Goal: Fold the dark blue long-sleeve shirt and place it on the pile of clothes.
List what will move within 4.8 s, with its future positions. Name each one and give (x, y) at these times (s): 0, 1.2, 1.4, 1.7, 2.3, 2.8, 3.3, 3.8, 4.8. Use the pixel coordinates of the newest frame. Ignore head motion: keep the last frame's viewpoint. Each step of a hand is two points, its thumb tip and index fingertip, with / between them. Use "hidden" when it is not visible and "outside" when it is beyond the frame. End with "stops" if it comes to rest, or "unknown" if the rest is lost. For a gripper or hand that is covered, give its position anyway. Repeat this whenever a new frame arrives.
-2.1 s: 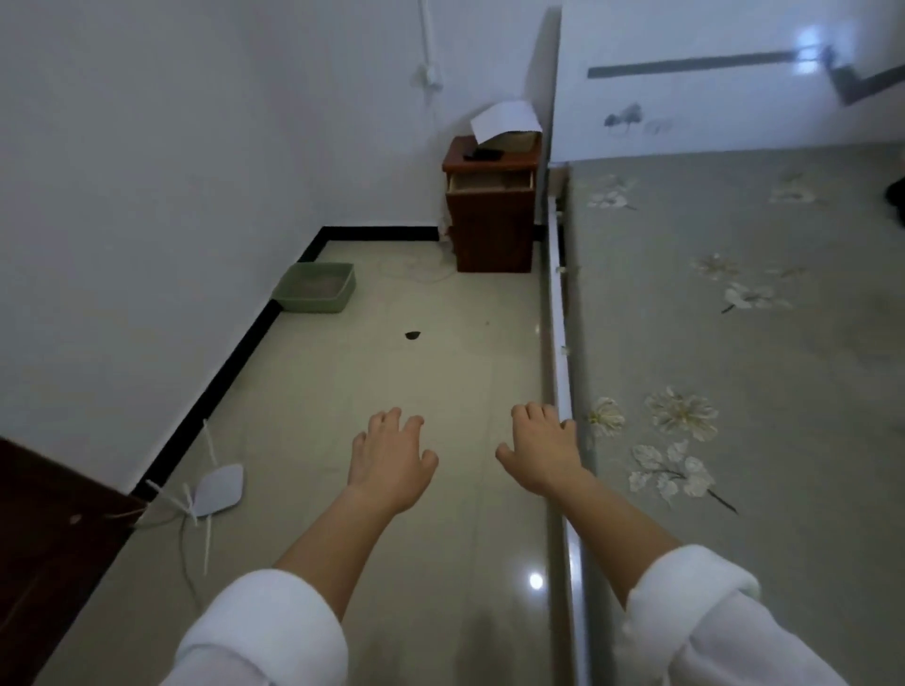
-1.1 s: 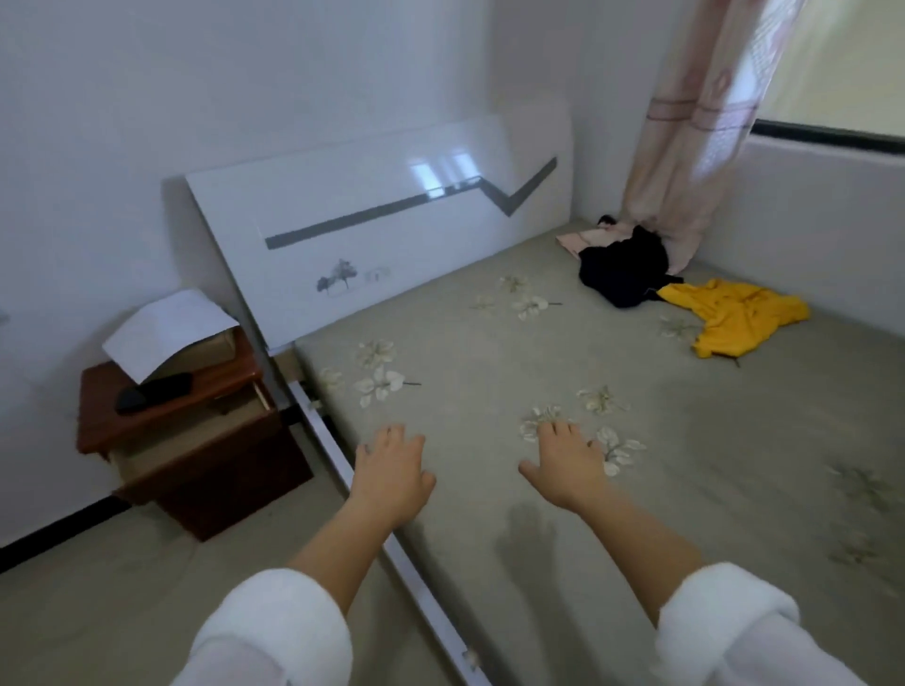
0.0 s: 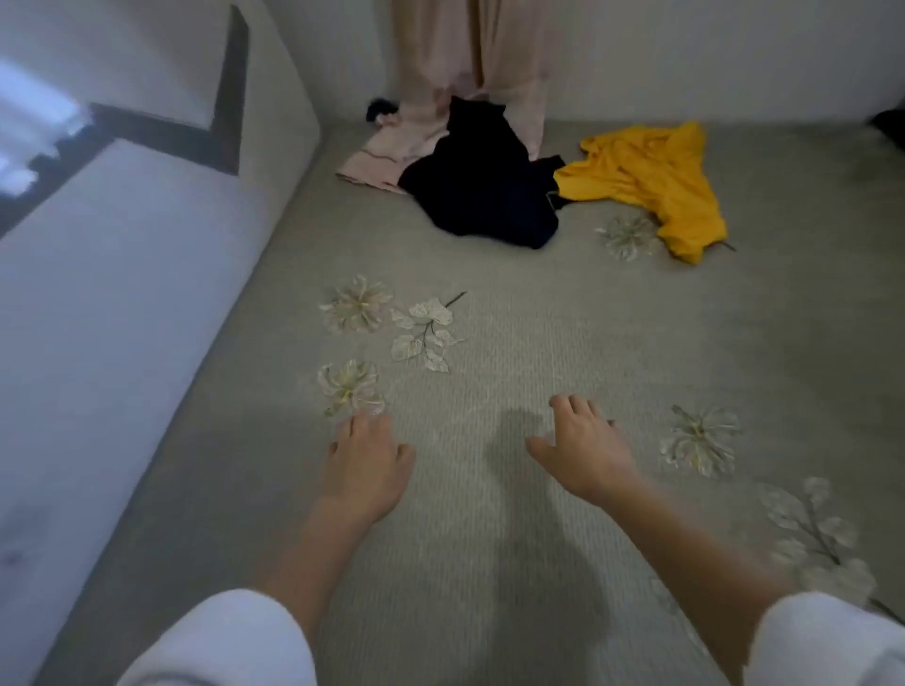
dark blue long-sleeve shirt: (484, 181) (484, 181) (497, 220) (482, 235) (490, 406) (564, 633) (572, 631) outside hidden
left hand: (401, 440)/(383, 412) (444, 362)/(432, 335) (444, 362)/(431, 335) (446, 358)/(431, 333) (485, 471)/(446, 425) outside (467, 550)/(470, 560) outside unknown
right hand: (526, 431)/(550, 397) (517, 253)/(541, 226) (533, 248)/(536, 243) (503, 312)/(507, 324) (515, 594)/(530, 602) outside (634, 609)/(643, 599) (785, 644)/outside unknown

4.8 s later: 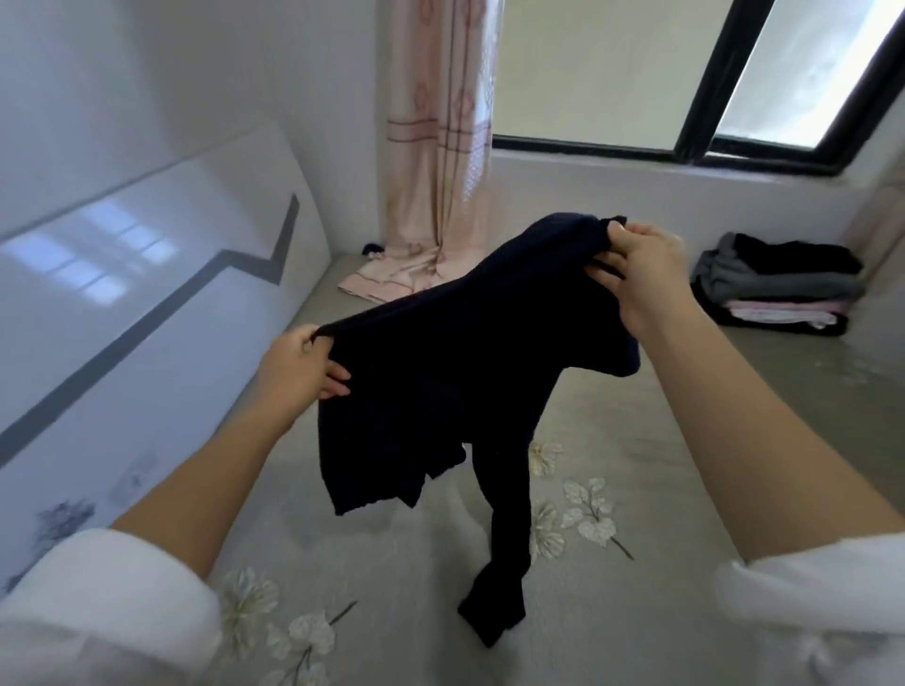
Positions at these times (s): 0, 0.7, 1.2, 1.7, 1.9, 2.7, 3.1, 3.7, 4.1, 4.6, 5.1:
dark blue long-sleeve shirt: (467, 361) (399, 367) (438, 416) (492, 518) (489, 517) (493, 519) (487, 518) (507, 499) (544, 420) (526, 343) (493, 425)
left hand: (328, 333)/(342, 345) (294, 246)/(274, 290) (500, 450)/(489, 451) (446, 581)/(442, 535) (425, 597)/(426, 560) (444, 577)/(436, 574) (434, 537)/(415, 543) (423, 491)/(421, 494) (411, 359)/(413, 364) (419, 237)/(409, 259) (392, 443)/(386, 471)
right hand: (605, 228)/(608, 224) (537, 274)/(536, 277) (563, 354)/(558, 352) (535, 581)/(541, 569) (492, 621)/(494, 591) (545, 627)/(543, 587) (684, 634)/(703, 658) (614, 537)/(613, 540) (676, 402)/(665, 403) (660, 285)/(650, 281) (612, 460)/(603, 458)

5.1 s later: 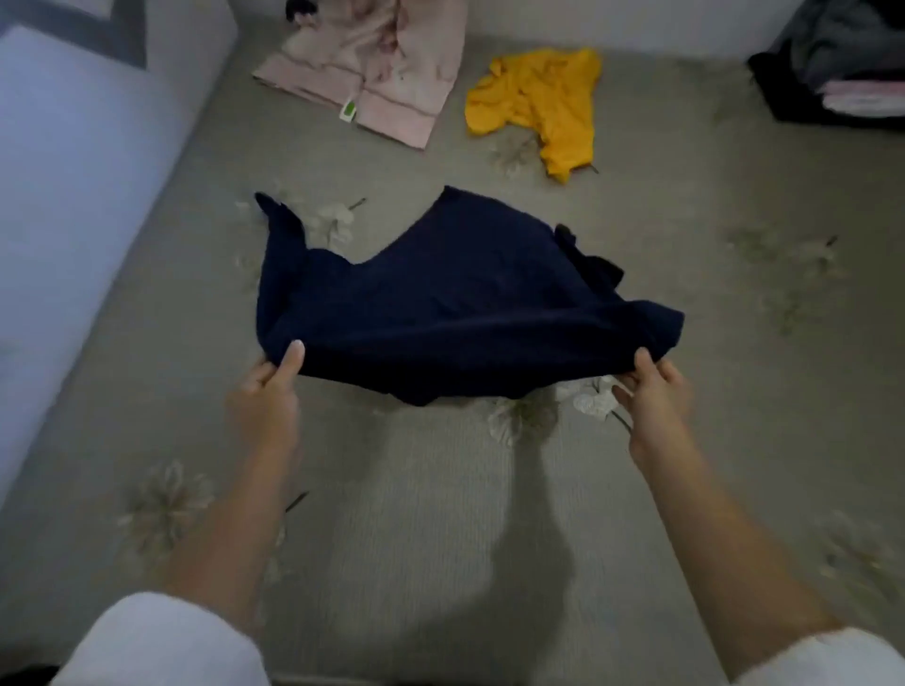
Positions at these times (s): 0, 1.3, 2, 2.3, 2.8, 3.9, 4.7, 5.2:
dark blue long-sleeve shirt: (460, 304) (475, 394) (494, 397) (480, 387) (481, 386) (542, 393) (540, 403) (486, 396)
left hand: (298, 339)/(289, 384) (501, 482)/(476, 431) (499, 378)/(481, 342) (490, 367)/(475, 339) (484, 365)/(474, 338) (668, 536)/(691, 504) (659, 544)/(652, 546) (508, 465)/(510, 464)
right hand: (638, 351)/(625, 346) (586, 408)/(588, 412) (603, 371)/(604, 360) (588, 318)/(599, 320) (591, 299)/(597, 288) (813, 530)/(820, 538) (792, 406)/(806, 407) (572, 445)/(573, 442)

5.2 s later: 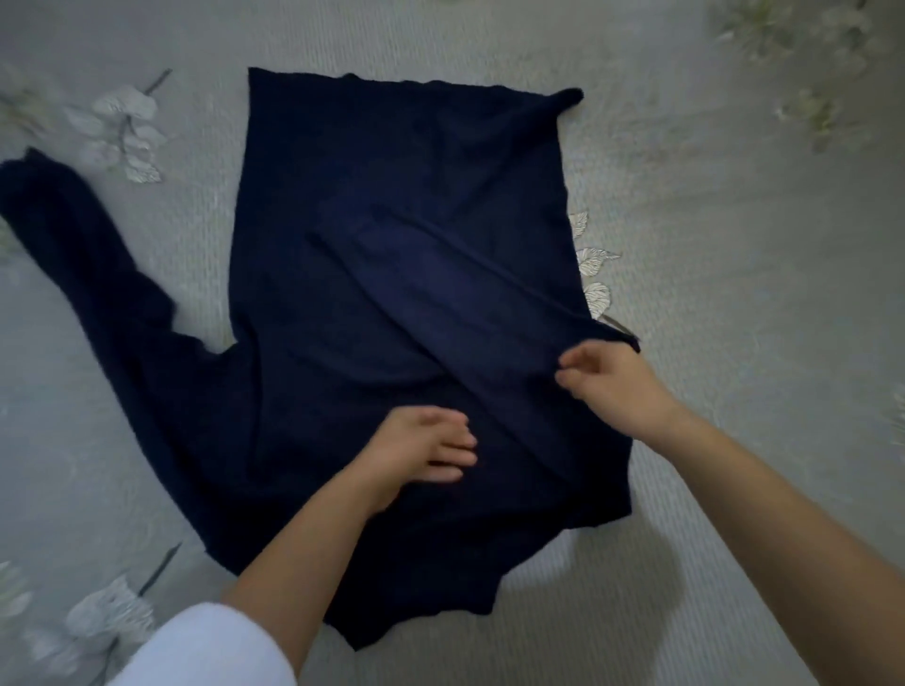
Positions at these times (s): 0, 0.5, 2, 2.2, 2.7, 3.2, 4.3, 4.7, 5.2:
dark blue long-sleeve shirt: (410, 332) (413, 340) (357, 338) (325, 331) (386, 325) (374, 313) (412, 318) (411, 326) (430, 405)
left hand: (465, 427)/(469, 422) (382, 240)/(371, 214) outside/(7, 341) (83, 243)/(96, 232) (268, 456)/(272, 398) (261, 448)/(273, 411) (294, 482)/(269, 462) (299, 507)/(277, 505) (339, 681)/(335, 670)
right hand: (554, 375)/(555, 371) (539, 444)/(537, 432) (302, 397)/(316, 337) (310, 344)/(326, 327) (336, 330)/(351, 288) (465, 138)/(457, 131) (563, 359)/(570, 337) (553, 474)/(549, 500) (602, 614)/(603, 599)

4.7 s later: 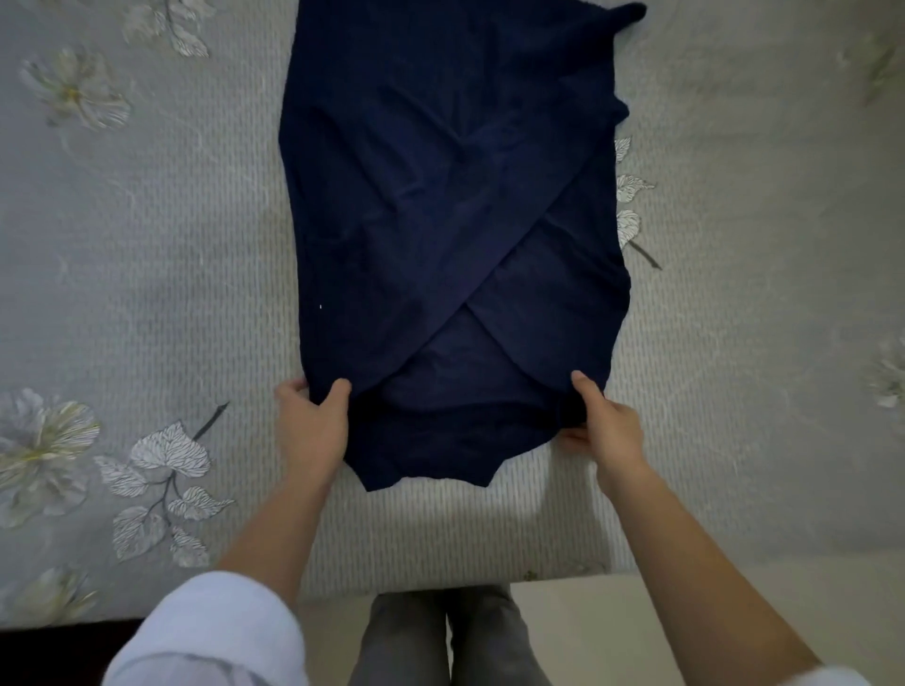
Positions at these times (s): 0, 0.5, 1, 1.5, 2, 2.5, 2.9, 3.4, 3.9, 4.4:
dark blue long-sleeve shirt: (455, 226) (464, 304) (464, 227) (464, 183) (450, 193) (464, 184) (460, 173) (468, 215) (481, 286) (367, 259)
left hand: (341, 379)/(319, 379) (370, 519)/(365, 513) (331, 277)/(332, 287) (313, 48)/(336, 68) (404, 112)/(410, 74) (347, 188)/(322, 199) (310, 230)/(301, 250) (300, 311)/(290, 333) (391, 370)/(385, 307) (292, 293)/(337, 289)
right hand: (569, 374)/(561, 399) (595, 492)/(596, 482) (640, 292)/(641, 295) (619, 72)/(605, 80) (503, 115)/(493, 90) (590, 157)/(616, 160) (638, 201)/(644, 243) (647, 308)/(653, 311) (640, 344)/(646, 346) (337, 276)/(343, 281)

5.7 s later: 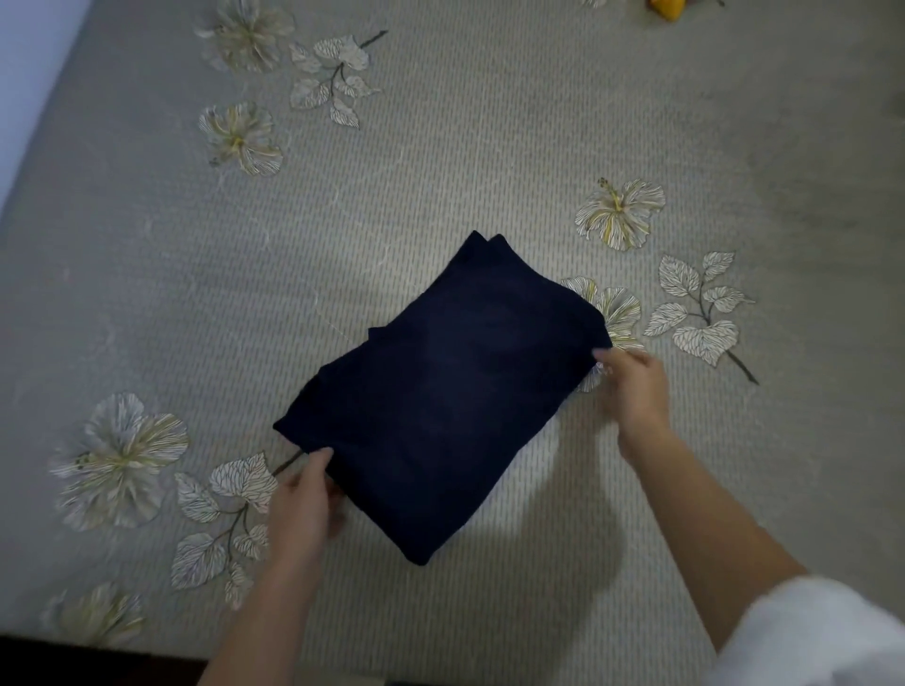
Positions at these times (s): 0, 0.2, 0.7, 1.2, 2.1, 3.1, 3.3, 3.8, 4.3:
dark blue long-sleeve shirt: (450, 393) (444, 393) (545, 501) outside hidden hidden outside outside outside
left hand: (329, 447)/(342, 462) (374, 451)/(374, 456) (443, 431)/(408, 386) outside unknown
right hand: (591, 351)/(603, 356) (548, 320)/(566, 319) (704, 520)/(661, 481) unknown

